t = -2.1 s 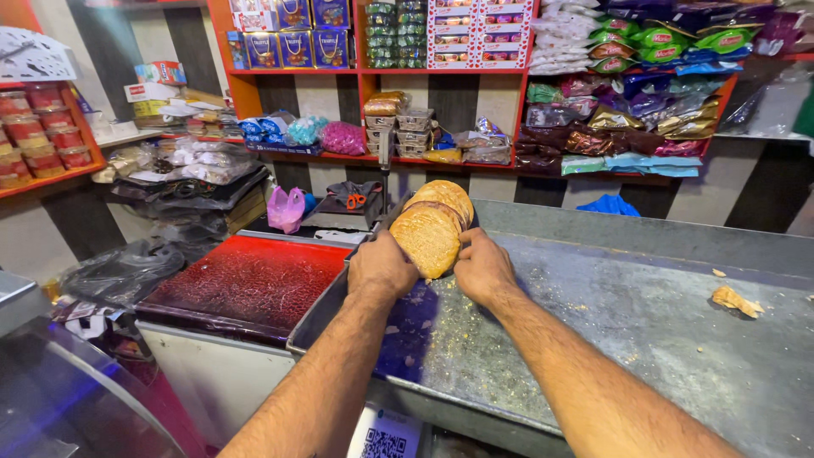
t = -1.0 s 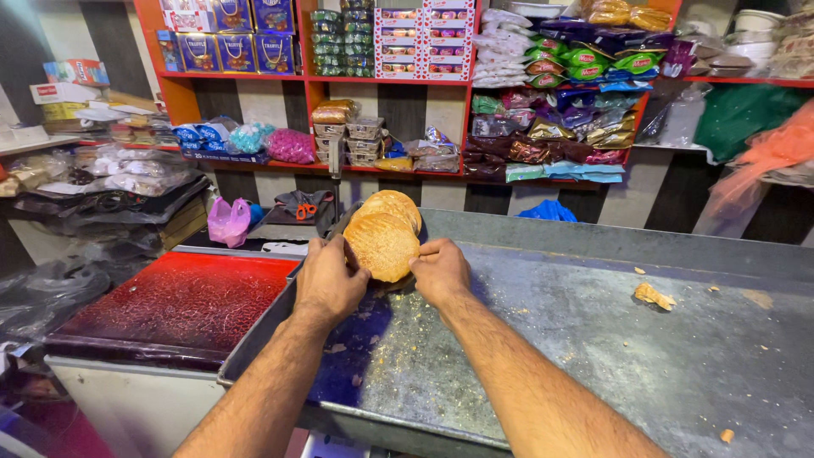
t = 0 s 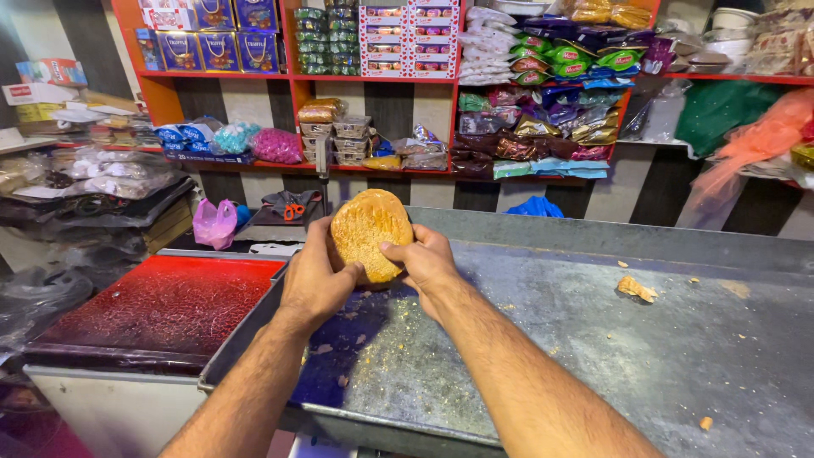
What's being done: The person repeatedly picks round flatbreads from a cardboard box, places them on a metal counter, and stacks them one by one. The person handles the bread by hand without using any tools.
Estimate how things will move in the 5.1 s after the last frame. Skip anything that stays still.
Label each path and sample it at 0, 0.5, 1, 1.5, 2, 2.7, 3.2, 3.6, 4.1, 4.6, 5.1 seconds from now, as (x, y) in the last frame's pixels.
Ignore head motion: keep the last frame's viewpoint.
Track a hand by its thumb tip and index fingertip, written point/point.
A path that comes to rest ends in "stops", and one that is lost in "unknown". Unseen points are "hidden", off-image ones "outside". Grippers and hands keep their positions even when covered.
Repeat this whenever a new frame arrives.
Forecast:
golden round sesame flatbread: (371, 238) (375, 244) (379, 244) (358, 244) (327, 240) (131, 258) outside hidden hidden outside outside
left hand: (360, 266)/(338, 220) (360, 267)/(336, 237) (362, 266)/(342, 248) (332, 247)/(320, 239) (320, 250)/(295, 237) (108, 288)/(81, 265) outside unknown
right hand: (378, 247)/(391, 230) (384, 240)/(398, 224) (386, 240)/(399, 222) (372, 245)/(386, 226) (338, 235)/(356, 219) (153, 259)/(184, 223) outside unknown

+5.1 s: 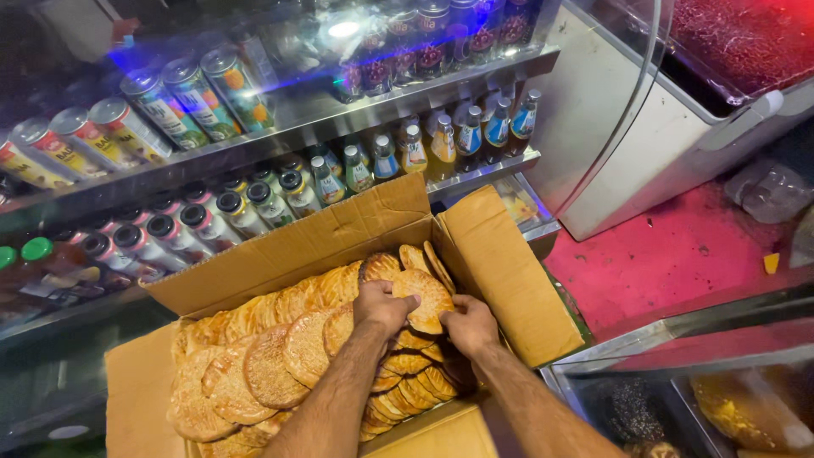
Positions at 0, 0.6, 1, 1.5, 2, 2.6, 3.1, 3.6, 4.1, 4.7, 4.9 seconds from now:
golden round sesame flatbread: (424, 300) (434, 288) (432, 283) (430, 279) (433, 283) hidden hidden hidden hidden hidden hidden
left hand: (414, 302)/(399, 292) (419, 305)/(405, 290) (419, 308)/(408, 286) (412, 299)/(405, 280) (407, 258)/(400, 241) (502, 143)/(491, 115) outside outside outside outside outside
right hand: (437, 315)/(448, 303) (445, 310)/(454, 306) (449, 311)/(456, 305) (449, 300)/(454, 291) (447, 260)/(451, 251) (554, 141)/(546, 129) outside outside outside outside outside

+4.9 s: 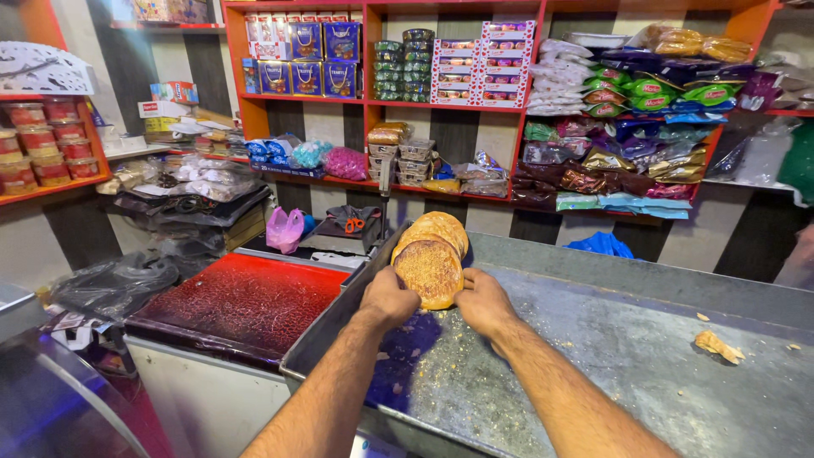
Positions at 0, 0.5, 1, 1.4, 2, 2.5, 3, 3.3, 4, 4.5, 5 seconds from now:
dark-browned round sesame flatbread: (429, 272) (433, 271) (442, 268) (443, 270) (442, 265) (427, 256) (389, 242) (305, 249) outside outside outside
left hand: (410, 295)/(403, 289) (417, 289)/(400, 267) (444, 293)/(419, 273) (434, 286)/(422, 276) (429, 281)/(415, 267) (414, 264)/(398, 250) (370, 253)/(354, 237) (286, 266)/(267, 247) outside outside outside
right hand: (450, 301)/(456, 276) (458, 288)/(468, 270) (455, 268)/(466, 254) (457, 273)/(466, 253) (452, 265)/(463, 248) (442, 262)/(453, 250) (404, 249)/(416, 237) (328, 253)/(342, 238) outside outside outside

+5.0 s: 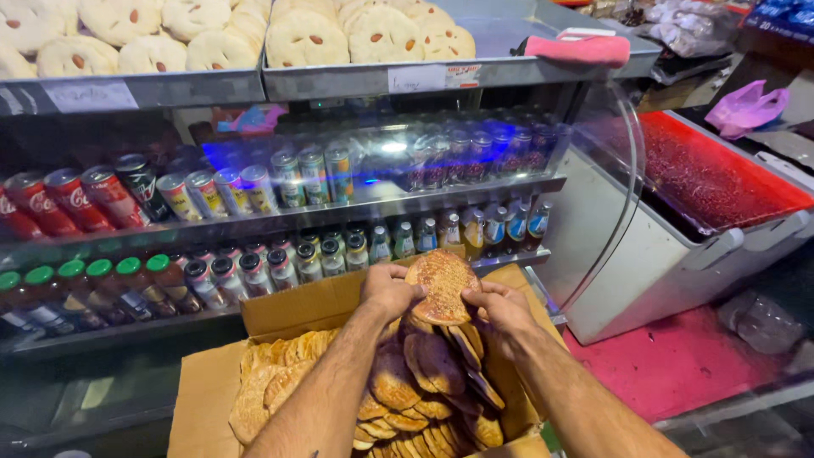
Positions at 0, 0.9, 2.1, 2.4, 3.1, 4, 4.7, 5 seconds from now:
dark-browned round sesame flatbread: (441, 286) (431, 350) (443, 356) (445, 356) (450, 366) hidden hidden hidden
left hand: (425, 291)/(415, 275) (426, 353)/(414, 350) (418, 364)/(419, 358) (421, 352)/(423, 345) (476, 271)/(478, 262) outside outside outside
right hand: (459, 293)/(467, 284) (451, 365)/(455, 352) (466, 365)/(467, 353) (466, 359)/(468, 345) (524, 284)/(524, 268) outside outside outside

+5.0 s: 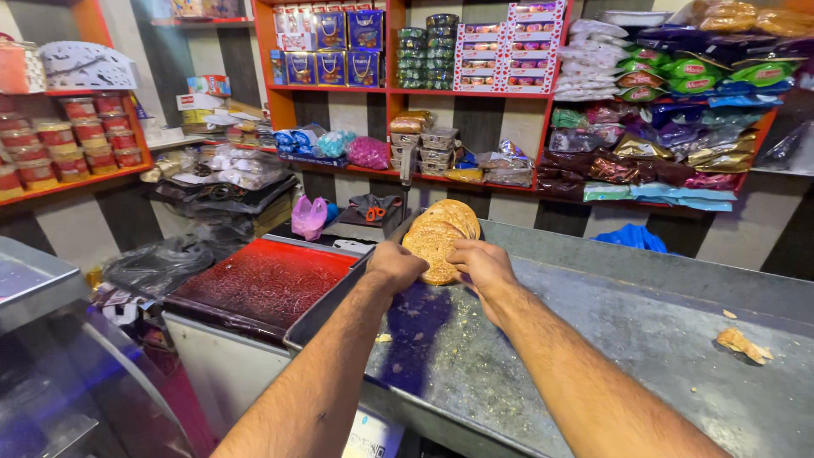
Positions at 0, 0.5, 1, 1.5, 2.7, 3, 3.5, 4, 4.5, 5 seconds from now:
golden ridged sesame flatbread: (434, 251) (437, 255) (449, 251) (463, 252) (447, 253) (440, 249) (375, 241) (171, 293) outside outside
left hand: (428, 273)/(419, 263) (415, 267)/(401, 260) (429, 266)/(411, 249) (452, 267)/(425, 243) (438, 264)/(429, 250) (429, 256)/(417, 241) (363, 253)/(348, 235) (147, 322)/(126, 295) outside outside
right hand: (443, 258)/(454, 242) (452, 267)/(466, 251) (476, 261)/(488, 251) (468, 252)/(488, 246) (465, 251)/(480, 245) (455, 246)/(471, 239) (393, 235)/(410, 222) (198, 283)/(227, 259) outside outside

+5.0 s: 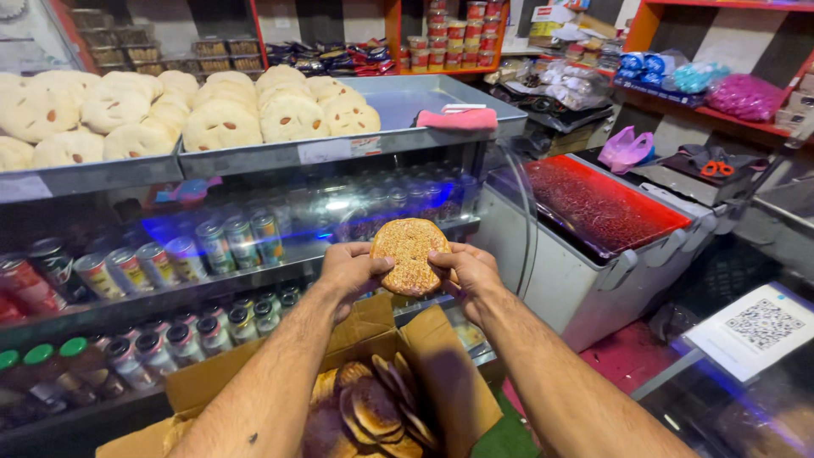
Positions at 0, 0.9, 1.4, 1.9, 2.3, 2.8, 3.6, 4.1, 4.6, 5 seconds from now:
golden ridged sesame flatbread: (410, 254) (371, 382) (382, 392) (390, 383) (392, 384) (395, 386) hidden hidden hidden hidden
left hand: (396, 260)/(386, 249) (362, 379)/(354, 379) (372, 391)/(364, 382) (387, 392)/(382, 373) (383, 393)/(386, 379) (380, 377)/(381, 361) (502, 281)/(503, 260) (720, 222)/(725, 188) outside outside
right hand: (426, 255)/(438, 248) (403, 382)/(412, 372) (404, 406)/(408, 391) (404, 406)/(401, 393) (407, 407)/(403, 394) (410, 392)/(405, 377) (512, 276)/(504, 256) (770, 194)/(762, 162) outside outside

